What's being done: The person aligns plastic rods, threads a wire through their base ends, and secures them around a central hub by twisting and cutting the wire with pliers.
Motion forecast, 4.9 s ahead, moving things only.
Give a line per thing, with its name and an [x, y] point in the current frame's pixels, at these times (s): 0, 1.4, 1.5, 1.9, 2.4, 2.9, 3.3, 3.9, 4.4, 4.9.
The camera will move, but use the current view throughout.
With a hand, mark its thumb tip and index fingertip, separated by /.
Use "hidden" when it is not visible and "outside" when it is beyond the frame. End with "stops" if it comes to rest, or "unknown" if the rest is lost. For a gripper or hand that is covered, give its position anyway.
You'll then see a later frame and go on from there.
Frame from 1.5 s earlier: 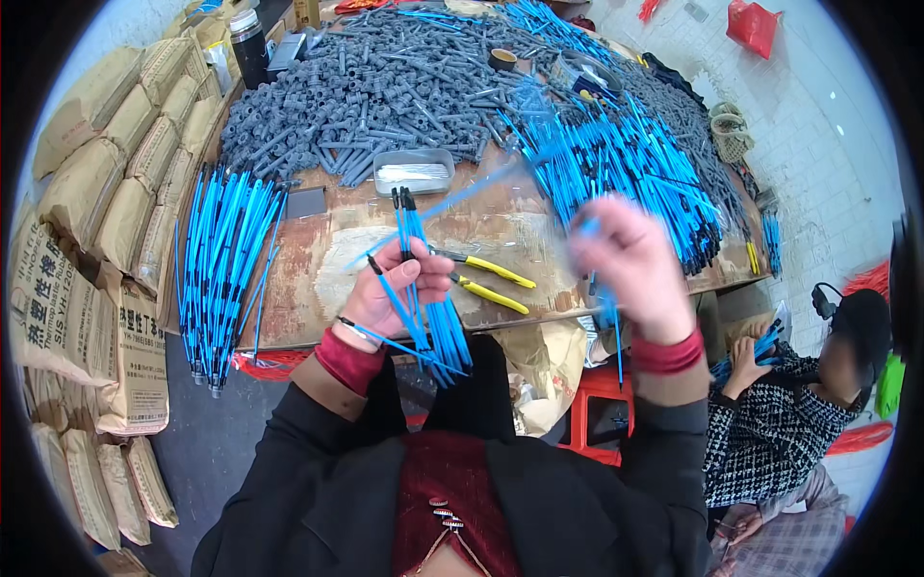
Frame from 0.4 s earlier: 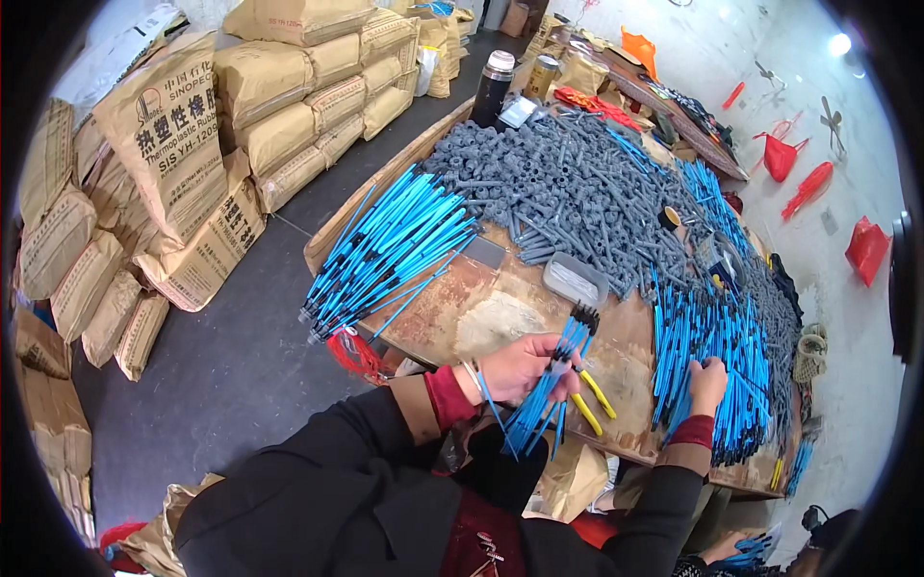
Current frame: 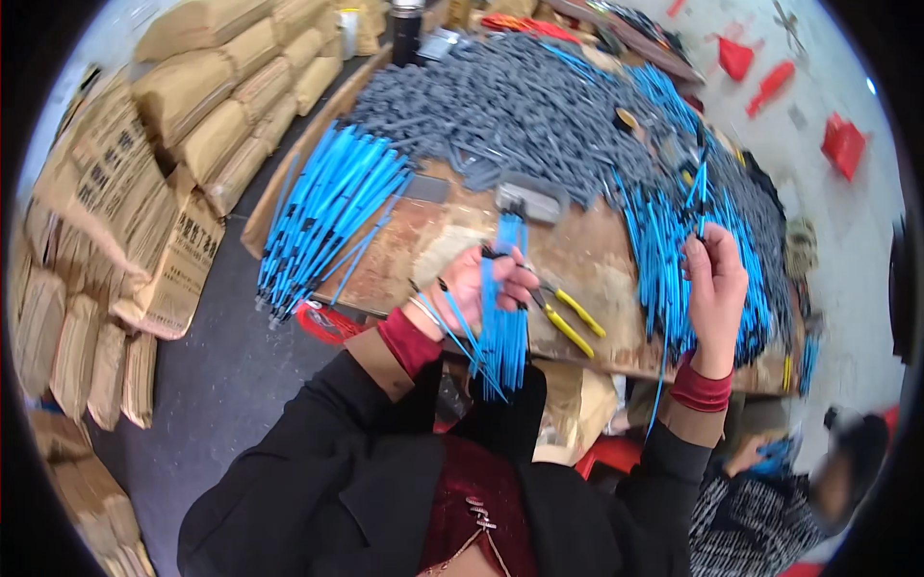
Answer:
bundle of blue rods with black tips: [504, 296] [509, 339] [512, 334] [499, 308] [491, 312] [482, 301] [518, 298] [505, 355] [498, 306] [483, 301]
blue rod with black joints: hidden hidden hidden [678, 253] [616, 269] [693, 266] [547, 305] hidden hidden hidden
left hand: [509, 260]/[520, 261] [502, 351]/[517, 347] [501, 329]/[515, 324] [499, 311]/[509, 300] [492, 309]/[504, 303] [480, 285]/[491, 280] [495, 281]/[517, 269] [492, 395]/[511, 375] [508, 309]/[520, 288] [499, 281]/[505, 261]
right hand: [691, 248]/[694, 237] [671, 261]/[680, 270] [667, 264]/[678, 271] [664, 264]/[676, 267] [614, 264]/[624, 264] [693, 258]/[687, 261] [547, 317]/[557, 319] [683, 255]/[690, 254] [679, 247]/[685, 245] [687, 223]/[689, 211]

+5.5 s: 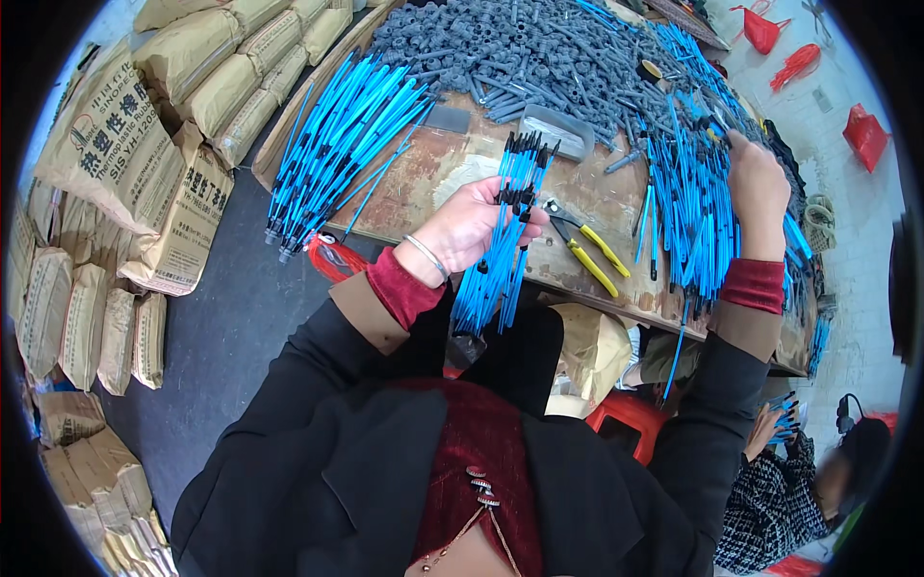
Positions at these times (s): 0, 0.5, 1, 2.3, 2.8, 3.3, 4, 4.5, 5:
bundle of blue rods with black tips: [505, 231] [510, 234] [506, 237] [610, 300] [600, 294] [570, 271] [501, 241] [490, 251] [498, 251]
blue rod with black joints: [725, 137] [724, 181] [718, 190] [749, 199] [778, 214] [705, 355] [617, 307] [542, 270] hidden
left hand: [524, 207]/[534, 192] [529, 221]/[540, 201] [526, 221]/[538, 201] [660, 257]/[664, 267] [637, 296]/[649, 288] [592, 253]/[597, 249] [497, 207]/[499, 194] [498, 230]/[508, 226] [530, 245]/[542, 226]
right hand: [731, 164]/[730, 147] [731, 192]/[731, 178] [716, 199]/[721, 190] [743, 214]/[753, 202] [773, 226]/[782, 211] [724, 293]/[718, 281] [455, 292]/[466, 274] [534, 285]/[546, 270] [535, 260]/[534, 241]

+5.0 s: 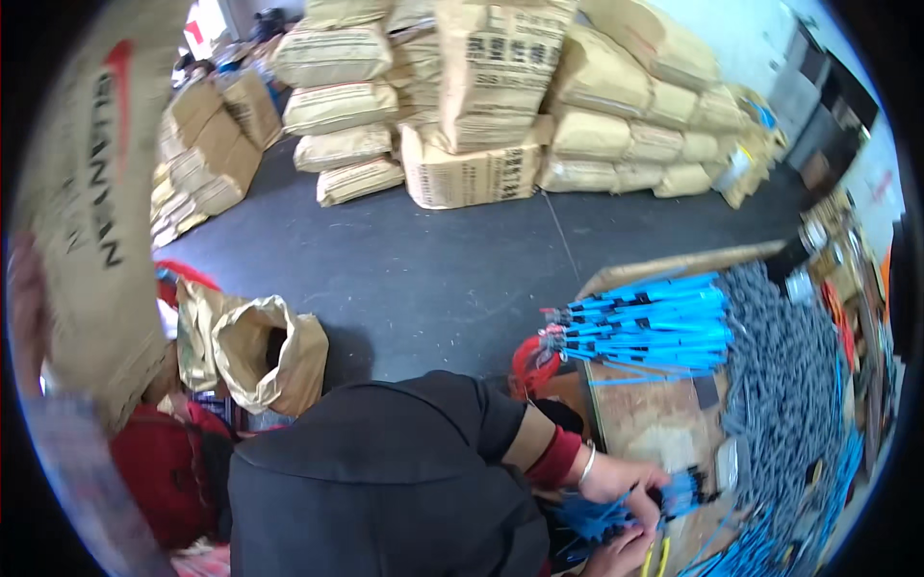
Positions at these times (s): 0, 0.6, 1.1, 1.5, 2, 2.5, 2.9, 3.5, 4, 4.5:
bundle of blue rods with black tips: [635, 505] [657, 502] [642, 512] [634, 511] [607, 524] [600, 499] [604, 503] [589, 501] [599, 506] [606, 501]
left hand: [652, 524]/[668, 519] [645, 528]/[653, 527] [615, 544]/[623, 540] [615, 535]/[621, 531] [588, 543]/[593, 539] [597, 509]/[605, 514] [605, 512]/[611, 517] [593, 508]/[600, 512] [601, 508]/[610, 510] [610, 510]/[616, 512]
right hand: [633, 524]/[646, 512] [597, 530]/[616, 519] [650, 556]/[665, 537] [629, 537]/[654, 518] [631, 548]/[659, 531] [699, 553]/[713, 549] [718, 560]/[732, 562] outside outside outside

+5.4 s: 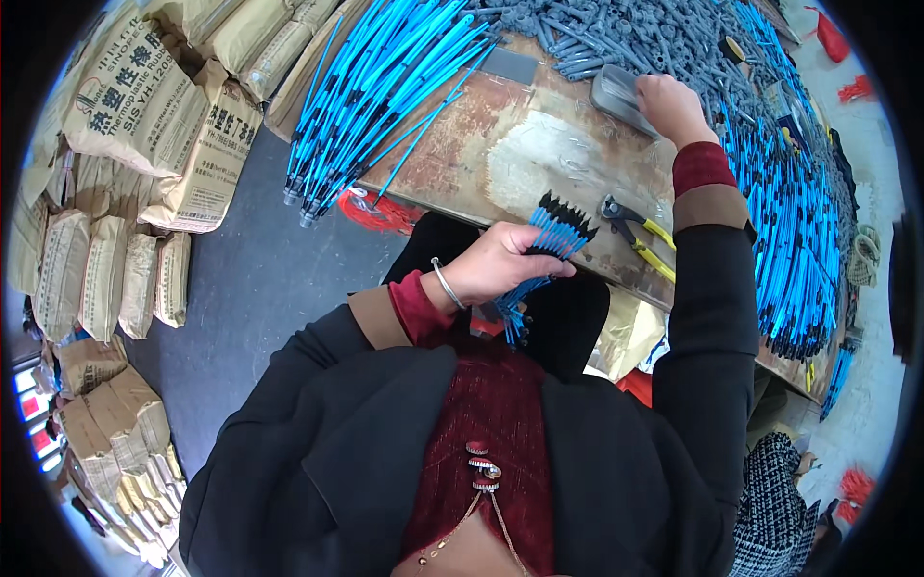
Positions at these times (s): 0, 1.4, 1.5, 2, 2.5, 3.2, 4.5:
thin metal wire: hidden [620, 234] [620, 233] [615, 228] [618, 228] [606, 219] [593, 207]
left hand: [560, 268]/[573, 258] [556, 253]/[566, 241] [556, 253]/[566, 242] [558, 251]/[566, 238] [557, 252]/[568, 238] [561, 259]/[570, 239] [556, 260]/[570, 247]
right hand: [644, 96]/[642, 93] [625, 261]/[624, 243] [626, 260]/[624, 239] [624, 254]/[623, 232] [629, 247]/[627, 227] [626, 246]/[617, 220] [614, 221]/[607, 207]

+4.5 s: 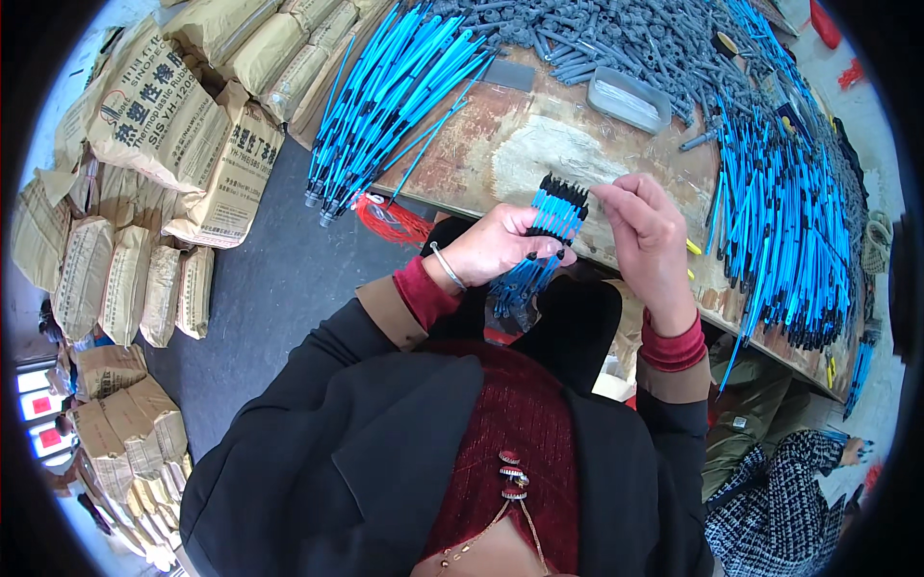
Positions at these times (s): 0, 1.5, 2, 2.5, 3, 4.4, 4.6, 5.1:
bundle of blue rods with black tips: [544, 238] [532, 266] [541, 268] [550, 262] stops
thin metal wire: [589, 190] [556, 264] [563, 257] [566, 250] stops
thin metal wire: hidden hidden [642, 246] [639, 244] [639, 243] [633, 235] [630, 235] [624, 229]
left hand: [561, 246]/[574, 235] [550, 278]/[570, 265] [556, 276]/[576, 269] [562, 273]/[581, 262] [570, 274]/[588, 260] stops
right hand: [611, 203]/[602, 190] [638, 96]/[641, 96] [649, 255]/[641, 254] [653, 278]/[647, 252] [656, 277]/[650, 251] [647, 262]/[644, 244] [648, 264]/[645, 245] [635, 255]/[628, 226]

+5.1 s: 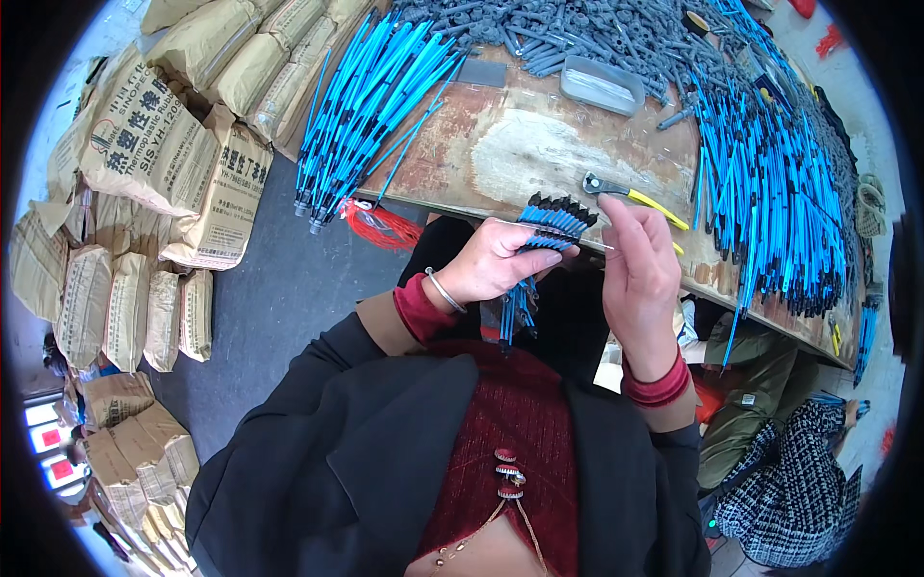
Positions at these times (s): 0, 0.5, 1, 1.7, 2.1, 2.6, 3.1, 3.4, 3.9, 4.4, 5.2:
bundle of blue rods with black tips: [540, 248] [531, 246] [531, 242] [532, 245] [531, 249] [533, 251] [533, 254] [533, 252] [532, 239] [539, 156] [518, 283]
thin metal wire: [553, 235] [545, 234] [544, 232] [544, 235] [546, 238] [545, 239] [539, 239] [542, 237] hidden hidden [516, 354]
thin metal wire: [602, 206] [583, 203] [583, 202] [573, 204] [569, 204] [563, 209] [552, 213] [547, 207] [544, 184] [546, 222] [547, 291]
yellow-handled pliers: [637, 203] [637, 203] [637, 203] [637, 203] [637, 203] [637, 203] [637, 203] [637, 203] [637, 203] [660, 197] [646, 189]
left hand: [555, 258]/[572, 246] [545, 254]/[560, 248] [547, 252]/[563, 248] [545, 255]/[562, 251] [547, 259]/[566, 251] [551, 264]/[567, 255] [550, 267]/[566, 256] [549, 260]/[566, 250] [553, 246]/[564, 238] [563, 106]/[574, 97] [519, 310]/[532, 302]
right hand: [617, 231]/[605, 202] [606, 225]/[587, 198] [602, 223]/[585, 200] [599, 230]/[583, 201] [599, 222]/[578, 193] [584, 231]/[576, 201] [569, 234]/[564, 204] [588, 227]/[591, 193] [631, 215]/[643, 180] [669, 217]/[684, 197] [622, 83]/[622, 76]

